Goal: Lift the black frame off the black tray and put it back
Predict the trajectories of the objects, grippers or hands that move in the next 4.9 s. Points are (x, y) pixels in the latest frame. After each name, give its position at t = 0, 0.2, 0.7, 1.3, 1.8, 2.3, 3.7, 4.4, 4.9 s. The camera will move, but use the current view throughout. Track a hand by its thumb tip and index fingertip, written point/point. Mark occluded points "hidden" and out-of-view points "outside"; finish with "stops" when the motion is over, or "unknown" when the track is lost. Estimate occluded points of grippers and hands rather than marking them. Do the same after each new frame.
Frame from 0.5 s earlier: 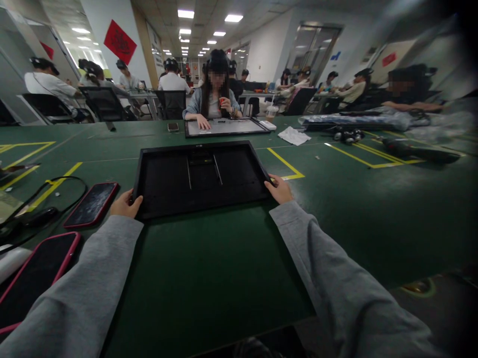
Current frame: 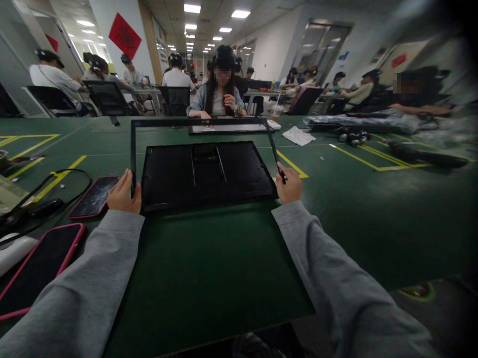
black rectangular LG monitor frame: (205, 162) (204, 143) (205, 162) (206, 172) (206, 173) (206, 173) (250, 155) (211, 172) (210, 173)
black plastic tray: (207, 175) (207, 175) (207, 175) (207, 175) (207, 175) (207, 175) (250, 157) (212, 174) (212, 176)
left hand: (141, 185)/(138, 175) (132, 182)/(128, 170) (142, 187)/(122, 168) (145, 192)/(135, 174) (148, 191)/(139, 179) (149, 196)/(143, 187) (232, 182)/(221, 176) unknown
right hand: (279, 174)/(279, 163) (287, 170)/(293, 155) (278, 176)/(279, 163) (272, 182)/(271, 170) (272, 180)/(271, 171) (274, 180)/(271, 172) (240, 194)/(232, 187) (271, 180)/(272, 170) (275, 183)/(275, 172)

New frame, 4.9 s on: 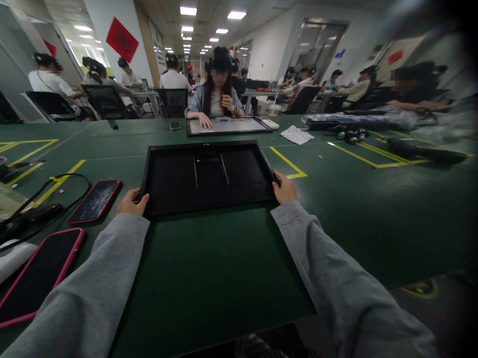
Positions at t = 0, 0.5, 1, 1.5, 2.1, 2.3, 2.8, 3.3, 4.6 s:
black rectangular LG monitor frame: (208, 174) (208, 131) (207, 168) (208, 175) stops
left hand: (149, 195)/(143, 190) (136, 191)/(118, 175) (143, 190)/(138, 181) (146, 194)/(142, 189) (175, 203)/(174, 189) (191, 217)/(195, 204) (189, 214)/(192, 203) stops
right hand: (274, 183)/(273, 172) (299, 170)/(314, 152) (277, 178)/(279, 164) (273, 182)/(273, 170) (248, 188)/(260, 163) (230, 206)/(227, 186) (229, 209)/(222, 200) stops

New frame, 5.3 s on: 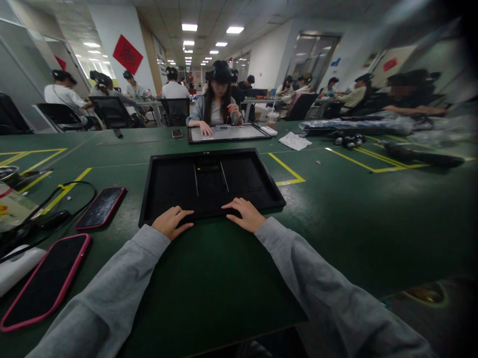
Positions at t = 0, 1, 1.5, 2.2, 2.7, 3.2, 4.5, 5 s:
black rectangular LG monitor frame: (211, 184) (209, 164) (211, 182) (210, 184) (209, 128) (209, 182) (224, 179) (247, 167)
black plastic tray: (211, 185) (209, 165) (211, 182) (210, 185) (210, 185) (210, 185) (224, 180) (247, 168)
left hand: (191, 224)/(192, 212) (190, 190)/(187, 185) (190, 215)/(189, 209) (150, 203)/(147, 197) (122, 197)/(99, 177) (146, 201)/(144, 194) (175, 197)/(170, 194) (221, 193)/(213, 189)
right hand: (228, 216)/(223, 208) (220, 188)/(216, 183) (225, 210)/(223, 203) (270, 189)/(271, 180) (301, 176)/(317, 157) (274, 188)/(274, 177) (262, 188)/(257, 180) (231, 212)/(224, 200)

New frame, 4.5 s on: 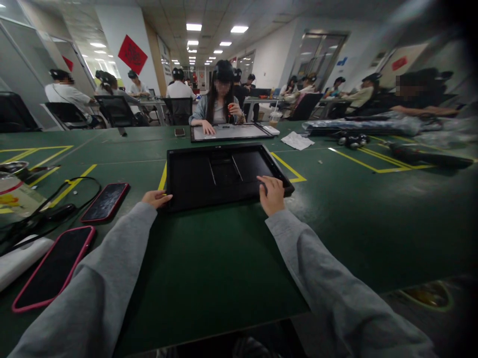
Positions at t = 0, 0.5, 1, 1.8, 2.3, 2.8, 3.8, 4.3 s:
black rectangular LG monitor frame: (225, 176) (247, 165) (223, 178) (211, 181) (210, 142) (211, 180) stops
black plastic tray: (225, 177) (247, 166) (223, 179) (213, 183) stops
left hand: (177, 193)/(172, 190) (222, 191)/(214, 187) unknown
right hand: (262, 186)/(257, 178) (231, 209)/(224, 197) (263, 190)/(259, 180) (275, 187)/(275, 174) (300, 175)/(318, 157) (274, 187)/(274, 174) (245, 197)/(240, 193) (238, 212)/(238, 206)

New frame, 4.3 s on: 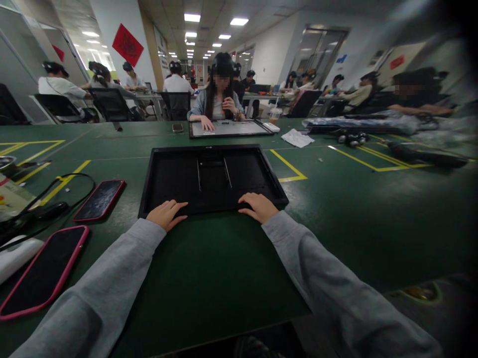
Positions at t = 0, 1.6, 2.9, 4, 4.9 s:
left hand: (185, 217)/(186, 204) (151, 195)/(145, 189) (150, 191)/(147, 185) (143, 194)/(139, 190) (146, 194)/(140, 192)
right hand: (239, 211)/(238, 205) (273, 184)/(274, 174) (280, 182)/(280, 169) (270, 188)/(270, 175) (272, 186)/(272, 175)

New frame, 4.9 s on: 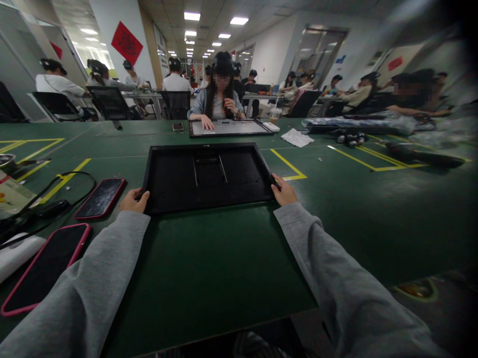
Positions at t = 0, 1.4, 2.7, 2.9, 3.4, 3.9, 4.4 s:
left hand: (148, 192)/(142, 190) (147, 193)/(141, 189) (148, 192)/(141, 188) (148, 192)/(142, 189) (149, 194)/(142, 189) (149, 193)/(143, 189) (150, 190)/(136, 173)
right hand: (272, 185)/(272, 174) (274, 181)/(274, 170) (273, 182)/(272, 174) (274, 182)/(273, 174) (272, 185)/(272, 175) (273, 185)/(272, 175) (276, 180)/(280, 168)

